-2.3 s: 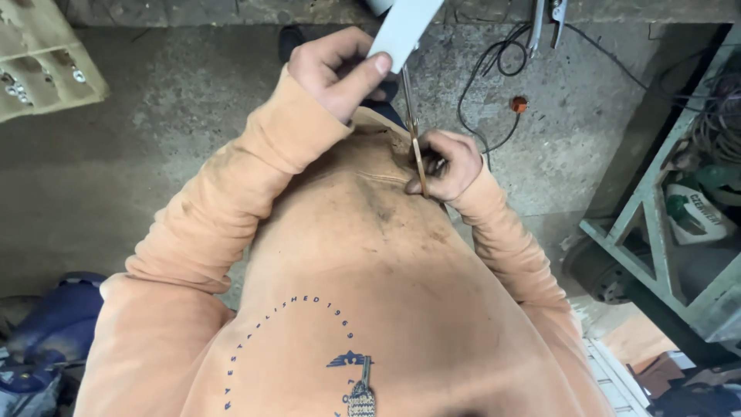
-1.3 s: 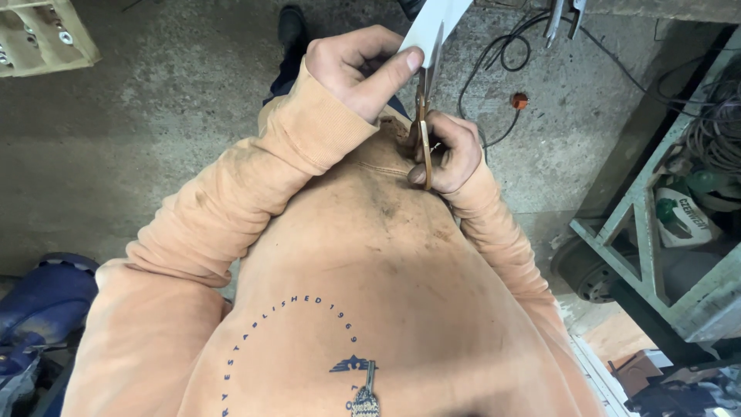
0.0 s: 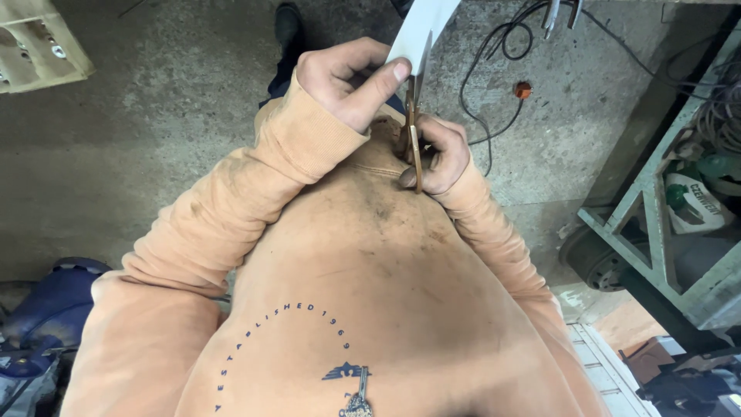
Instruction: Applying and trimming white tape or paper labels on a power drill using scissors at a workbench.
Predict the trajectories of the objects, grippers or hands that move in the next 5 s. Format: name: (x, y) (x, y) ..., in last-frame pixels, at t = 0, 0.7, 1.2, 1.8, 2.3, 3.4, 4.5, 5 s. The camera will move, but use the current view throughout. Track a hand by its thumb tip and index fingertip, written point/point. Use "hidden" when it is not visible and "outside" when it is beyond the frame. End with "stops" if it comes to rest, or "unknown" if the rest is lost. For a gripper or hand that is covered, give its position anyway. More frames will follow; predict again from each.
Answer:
gold-handled scissors: (413, 110) (411, 109) (409, 106) (412, 105) (409, 103) (406, 115) (404, 124) (402, 124)
white paper strip: (421, 31) (419, 36) (416, 35) (419, 38) (415, 33) (409, 51) (401, 73) (399, 73)
left hand: (403, 68)/(402, 62) (403, 68)/(401, 65) (405, 67)/(403, 69) (408, 68)/(406, 73) (404, 68)/(407, 81) (384, 67)/(376, 72) (386, 65)/(390, 69) (387, 63)/(385, 73)
right hand: (396, 187)/(406, 145) (393, 182)/(403, 145) (392, 179)/(402, 142) (395, 179)/(392, 130) (387, 175)/(388, 123) (387, 188)/(400, 147) stops

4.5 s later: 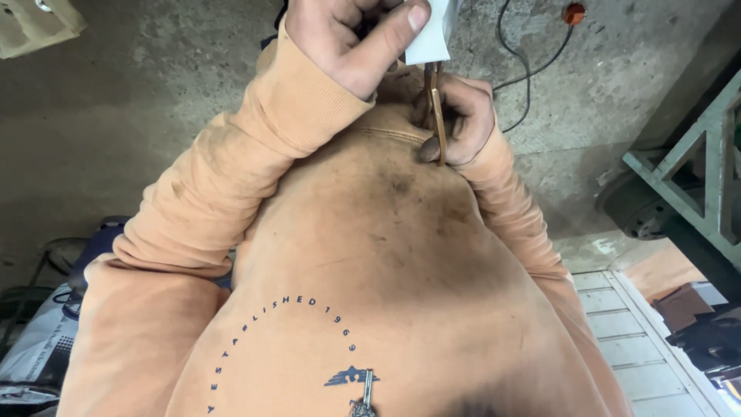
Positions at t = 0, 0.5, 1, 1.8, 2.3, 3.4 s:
gold-handled scissors: (433, 83) (431, 84) (433, 84) (435, 87) (432, 89) (421, 96)
white paper strip: (432, 23) (430, 23) (430, 24) (437, 22) (443, 15) (464, 25)
left hand: (413, 14)/(418, 17) (414, 10)/(411, 23) (417, 12)/(410, 31) (425, 18)/(422, 30) (434, 12)/(426, 40) (457, 36)/(446, 57)
right hand: (421, 160)/(424, 109) (416, 161)/(423, 112) (419, 157)/(425, 110) (425, 151)/(416, 96) (414, 149)/(416, 99) (387, 110)/(405, 89)

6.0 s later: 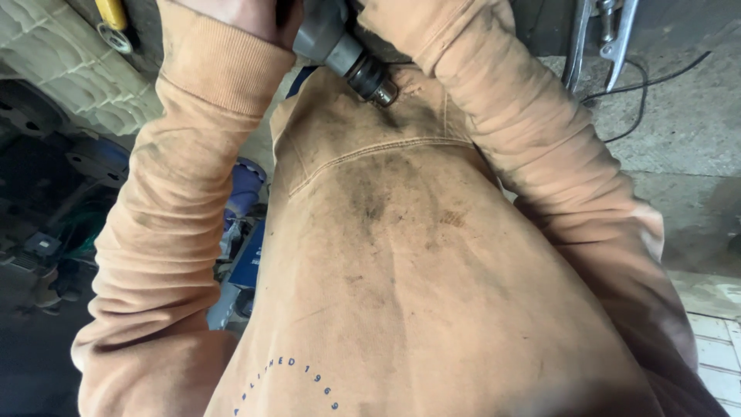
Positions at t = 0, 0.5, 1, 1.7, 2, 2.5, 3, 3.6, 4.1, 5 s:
white paper strip: hidden hidden hidden outside outside outside (371, 22) (383, 43) (383, 47) (401, 31)
right hand: (431, 43)/(419, 24) (428, 45)/(416, 26) (397, 13)/outside outside outside outside (382, 0)/outside (394, 23)/outside (400, 19)/outside outside

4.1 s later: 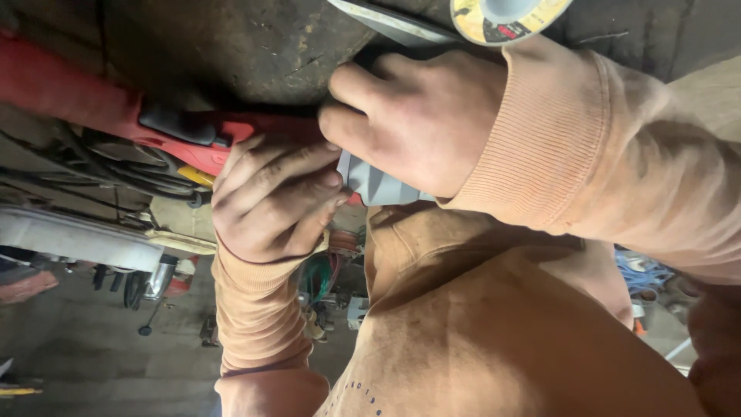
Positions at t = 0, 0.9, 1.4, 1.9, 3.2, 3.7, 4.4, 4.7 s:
gold-handled scissors: (411, 29) (411, 29) (411, 29) (411, 29) (411, 29) (411, 29) (411, 29) outside
white paper strip: (361, 177) (358, 172) (348, 168) (342, 168) (347, 177) (354, 194) (298, 291) (271, 313)
left hand: (352, 191)/(328, 179) (354, 193)/(328, 186) (349, 188)/(326, 181) (343, 191)/(322, 182) (341, 198)/(328, 194) (346, 214)/(328, 207) (287, 313)/(290, 304) (283, 333)/(288, 315)
right hand: (372, 139)/(341, 114) (371, 128)/(334, 106) (361, 136)/(335, 117) (359, 135)/(330, 118) (369, 142)/(337, 125) (376, 162)/(343, 146) (418, 238)/(432, 235) (528, 87)/(582, 55)

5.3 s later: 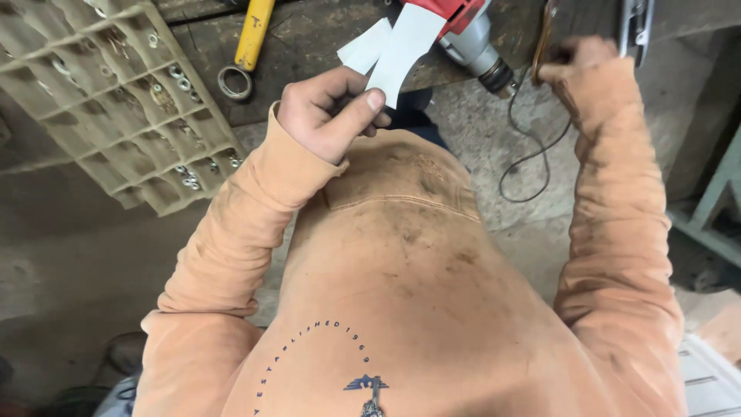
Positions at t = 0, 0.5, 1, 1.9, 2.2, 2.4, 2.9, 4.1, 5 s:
gold-handled scissors: (542, 41) (466, 143) (409, 139) (403, 140) (401, 139) (402, 139) (401, 139) stops
white paper strip: (402, 52) (388, 47) (379, 65) (375, 63) (375, 63) (375, 65) (376, 63) (375, 60) (368, 53)
left hand: (376, 95)/(377, 102) (356, 97)/(356, 101) (349, 111)/(353, 106) (351, 112)/(355, 113) (351, 113)/(355, 113) (352, 112)/(356, 113) (352, 112)/(356, 113) (355, 110)/(359, 110) (353, 104)/(361, 105)
right hand: (543, 67)/(558, 49) (449, 189)/(463, 160) (409, 214)/(414, 162) (406, 216)/(411, 166) (407, 217)/(409, 166) (409, 217)/(409, 170) (405, 214)/(410, 171) (402, 209)/(404, 170) (387, 205)/(404, 155)

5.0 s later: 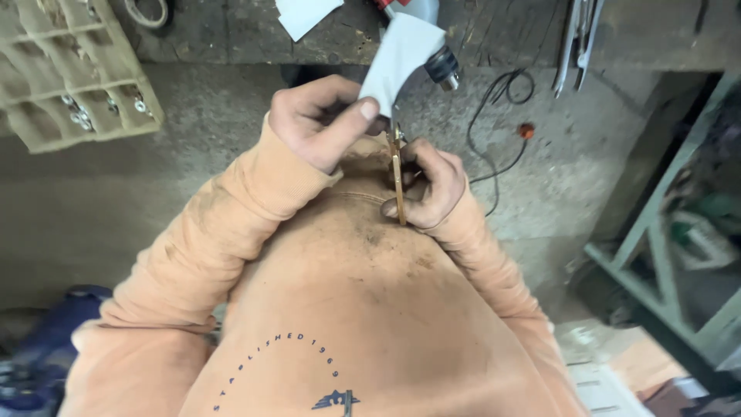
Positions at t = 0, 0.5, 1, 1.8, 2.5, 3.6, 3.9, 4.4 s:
white paper strip: (397, 60) (403, 90) (426, 72) (414, 71) (408, 66) (399, 56) (399, 56) (391, 86)
left hand: (372, 110)/(376, 111) (378, 121)/(381, 117) (388, 117)/(383, 123) (381, 118)/(377, 122) (380, 113)/(380, 119) (383, 107)/(382, 117) (384, 108)/(383, 117) (363, 88)/(359, 94)
right hand: (378, 216)/(399, 166) (391, 233)/(406, 175) (420, 232)/(400, 183) (408, 228)/(392, 178) (403, 223)/(390, 182) (399, 214)/(391, 183) (396, 213)/(390, 181) (384, 223)/(390, 190)

